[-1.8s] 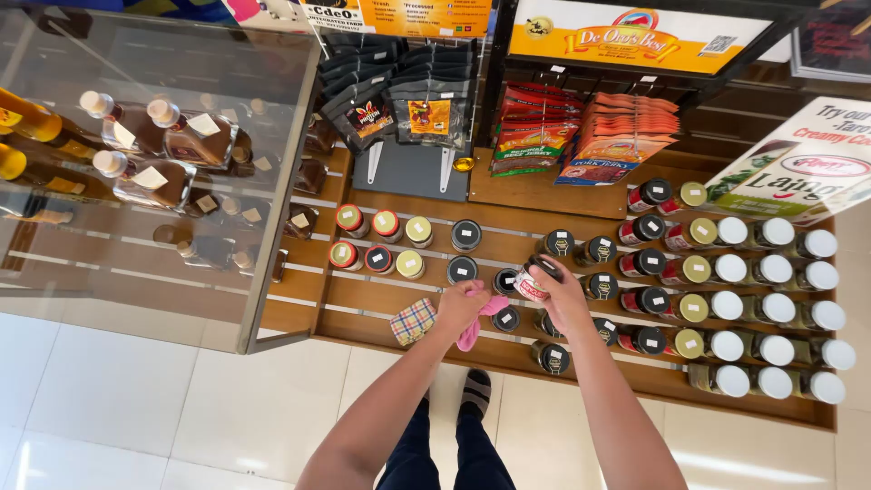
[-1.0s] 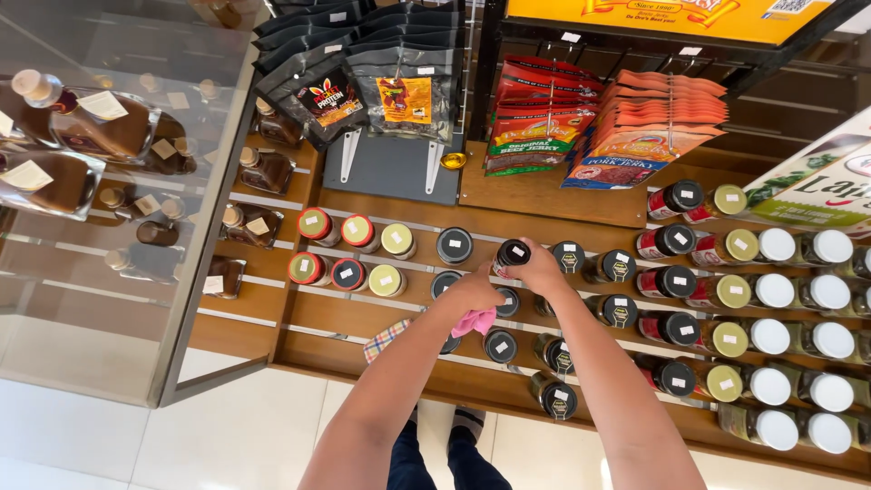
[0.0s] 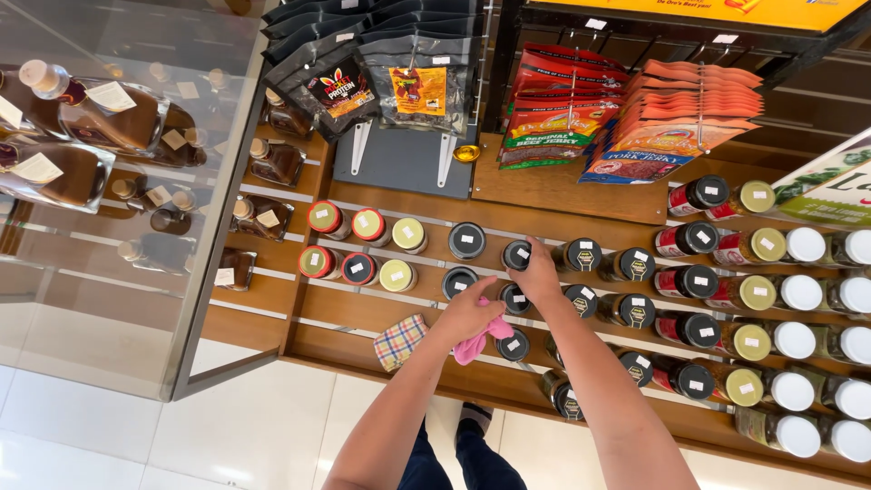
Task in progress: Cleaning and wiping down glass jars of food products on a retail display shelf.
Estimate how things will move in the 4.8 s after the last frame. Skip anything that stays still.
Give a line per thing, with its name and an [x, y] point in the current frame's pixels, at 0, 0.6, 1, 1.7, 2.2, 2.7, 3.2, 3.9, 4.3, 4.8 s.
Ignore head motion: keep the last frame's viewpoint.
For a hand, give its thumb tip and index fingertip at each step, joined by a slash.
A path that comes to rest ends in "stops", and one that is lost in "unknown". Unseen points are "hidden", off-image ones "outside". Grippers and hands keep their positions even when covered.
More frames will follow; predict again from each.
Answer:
pink cloth: [480, 339] [438, 348] [401, 337] [368, 345] [393, 370] [494, 403] [536, 432] [545, 444] [543, 435] [565, 479]
plaid cloth: [400, 342] [400, 342] [400, 342] [421, 335] [446, 371] [521, 386] [490, 374] stops
left hand: [502, 307]/[494, 279] [440, 344]/[423, 317] [400, 340]/[399, 326] [369, 335]/[367, 326] [400, 362]/[395, 352] [505, 402]/[486, 372] [542, 419]/[537, 405] [550, 429]/[541, 415] [541, 415]/[543, 407] [560, 472]/[552, 448]
right hand: [508, 269]/[529, 236] [458, 354]/[451, 342] [420, 349]/[410, 338] [400, 353]/[411, 334] [449, 381]/[457, 372] [524, 417]/[528, 399] [572, 440]/[608, 400] [571, 439]/[596, 395] [591, 469]/[594, 431] outside/[603, 445]

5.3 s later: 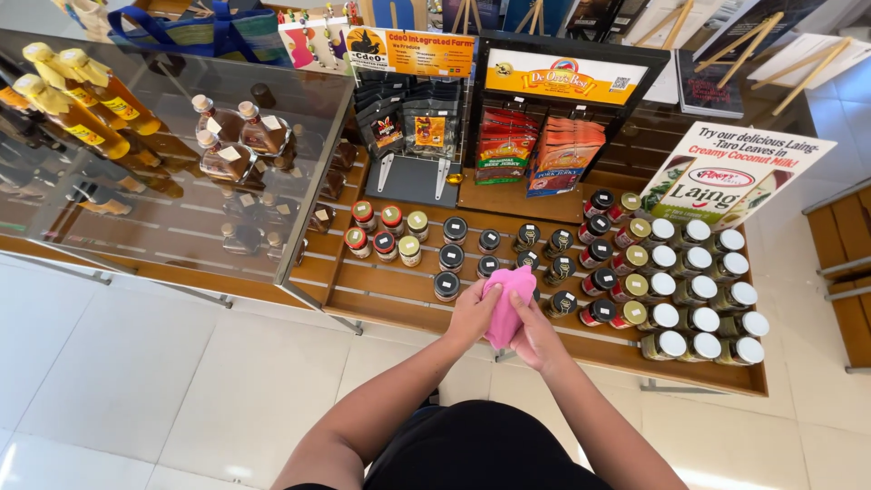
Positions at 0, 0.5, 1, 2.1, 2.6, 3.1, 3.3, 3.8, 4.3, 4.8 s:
pink cloth: [508, 302] [508, 320] [512, 318] [509, 262] [507, 231] [498, 237] [492, 235] [505, 228] [528, 223] [560, 239]
tall jar with black and gold lid: [527, 237] [527, 237] [527, 237] [527, 237] [521, 230] [525, 216] [538, 198] [534, 227] [556, 249] [569, 268]
left hand: [499, 286]/[500, 285] [523, 311]/[527, 288] [512, 295]/[513, 293] [503, 239]/[512, 244] [497, 213]/[504, 219] [498, 225]/[494, 227] [491, 223]/[490, 222] [504, 216]/[513, 210] [523, 241]/[532, 209] [537, 255]/[569, 238]
right hand: [518, 293]/[508, 285] [513, 304]/[506, 299] [525, 304]/[531, 297] [524, 260]/[522, 256] [514, 237]/[532, 215] [522, 220]/[534, 200] [534, 203]/[548, 182] [515, 234]/[544, 200] [558, 245]/[551, 232] [578, 254]/[561, 241]

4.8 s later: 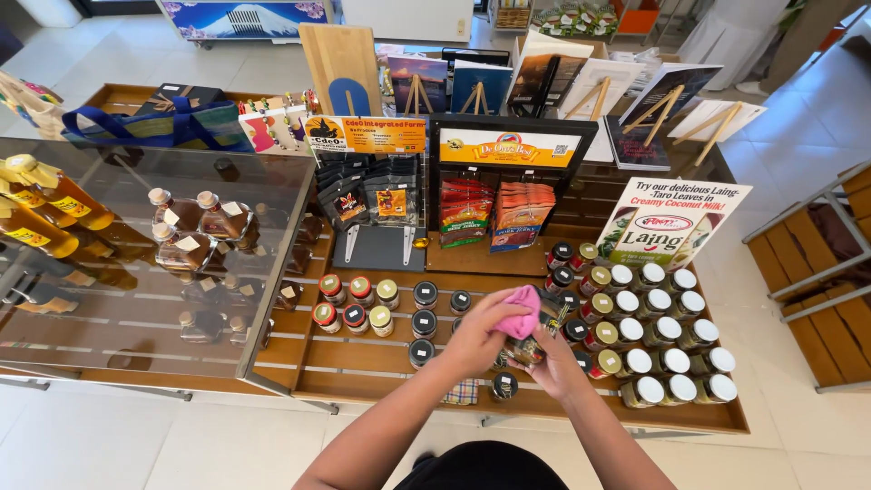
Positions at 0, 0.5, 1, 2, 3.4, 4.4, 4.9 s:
pink cloth: [519, 312] [559, 304] [590, 321] [527, 316] [548, 270] [523, 301] [513, 341]
tall jar with black and gold lid: [535, 338] [546, 346] [553, 356] [562, 312] [565, 342] [553, 323] [555, 323]
left hand: [499, 329]/[527, 310] [535, 309]/[563, 291] [553, 340]/[588, 328] [526, 315]/[529, 301] [545, 285]/[542, 265] [521, 321]/[520, 297] [508, 342]/[508, 340]
right hand: [540, 324]/[523, 312] [536, 368]/[541, 336] [562, 342]/[558, 313] [544, 331]/[563, 299] [592, 321]/[551, 321] [556, 310]/[549, 301] [552, 314]/[558, 301]

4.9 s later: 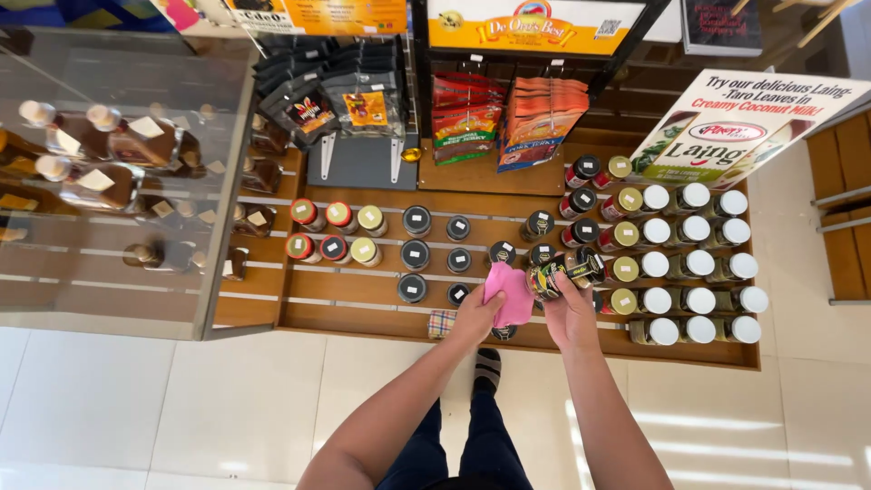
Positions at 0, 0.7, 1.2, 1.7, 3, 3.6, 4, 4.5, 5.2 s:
plaid cloth: [441, 324] [461, 317] [459, 330] [489, 217] [471, 200] [470, 205] [473, 212] [477, 224] [487, 217]
tall jar with black and gold lid: [563, 274] [528, 263] [522, 260] [539, 221] [496, 208] [495, 217] [497, 220] stops
left hand: [503, 293]/[504, 286] [455, 303]/[448, 302] [461, 328]/[450, 318] [480, 223]/[474, 215] [467, 209]/[464, 201] [466, 214]/[463, 202] [467, 220]/[465, 209] [473, 230]/[469, 226] [481, 226]/[483, 210]
right hand: [561, 275]/[571, 256] [524, 265]/[530, 250] [518, 261]/[522, 246] [538, 224]/[542, 210] [488, 222]/[501, 194] [493, 234]/[495, 205] [497, 238]/[492, 205] [507, 228]/[507, 200] [504, 235]/[514, 215]

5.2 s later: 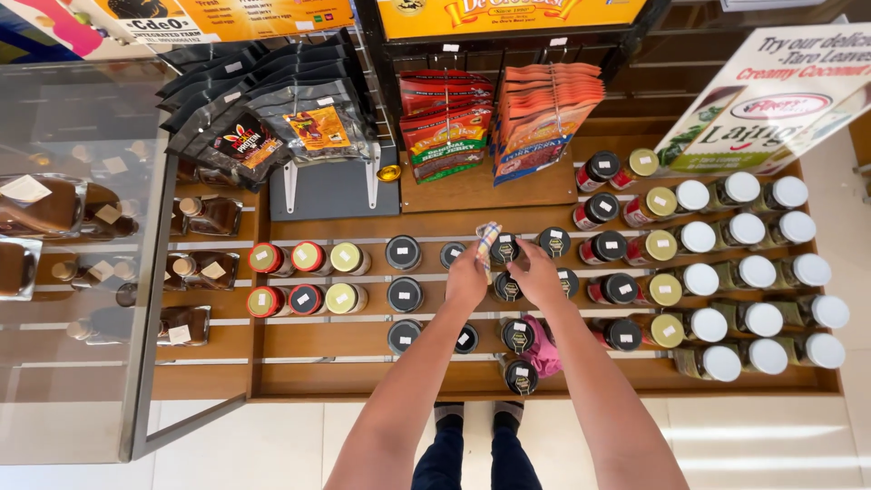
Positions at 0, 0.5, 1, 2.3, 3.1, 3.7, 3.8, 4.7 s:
pink cloth: [542, 351] [537, 370] [552, 391] outside [464, 361] [455, 301] [452, 303] [438, 323]
plaid cloth: [486, 245] [480, 366] stops
tall jar with black and gold lid: [506, 287] [506, 287] [506, 287] [506, 287] [506, 287] [504, 283] [501, 288] [520, 307]
left hand: [480, 259]/[480, 238] [472, 378]/[465, 360] [480, 408]/[476, 388] [531, 445]/[529, 425] [491, 325]/[473, 298] [469, 312]/[456, 286] [466, 312]/[451, 286] [462, 296]/[438, 268]
right hand: [509, 267]/[519, 241] [539, 372]/[535, 348] [556, 370]/[557, 367] [554, 449]/[532, 432] [529, 340]/[523, 329] [496, 301]/[522, 268] [490, 301]/[516, 264] [512, 325]/[539, 286]

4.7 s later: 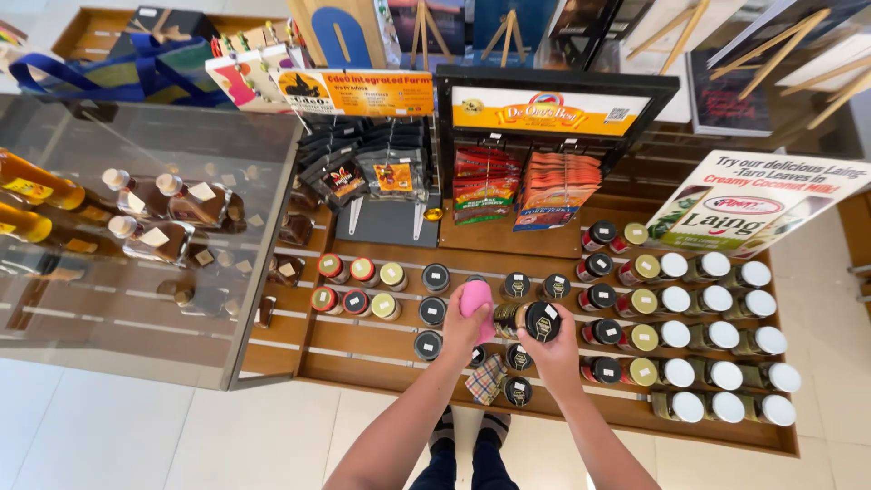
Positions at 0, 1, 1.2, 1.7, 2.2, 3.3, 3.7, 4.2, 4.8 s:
pink cloth: [476, 305] [504, 378] [538, 369] [624, 422] [616, 401] [601, 408] [611, 432] [627, 391] [619, 385]
tall jar with black and gold lid: [531, 321] [567, 358] [580, 367] [596, 402] [585, 398] [617, 399] [635, 360] [620, 384] [620, 382]
left hand: [487, 308]/[471, 286] [493, 389]/[520, 369] [523, 382]/[528, 335] [577, 420]/[647, 404] [572, 397]/[627, 379] [570, 430]/[612, 408] [592, 448]/[625, 452] [591, 407]/[644, 394] [586, 401]/[632, 378]
right hand: [522, 330]/[546, 305] [554, 374]/[564, 331] [563, 387]/[580, 342] [570, 418]/[589, 361] [560, 437]/[568, 378] [629, 399]/[609, 349] [646, 367]/[605, 344] [641, 376]/[616, 343] [625, 377]/[613, 345]

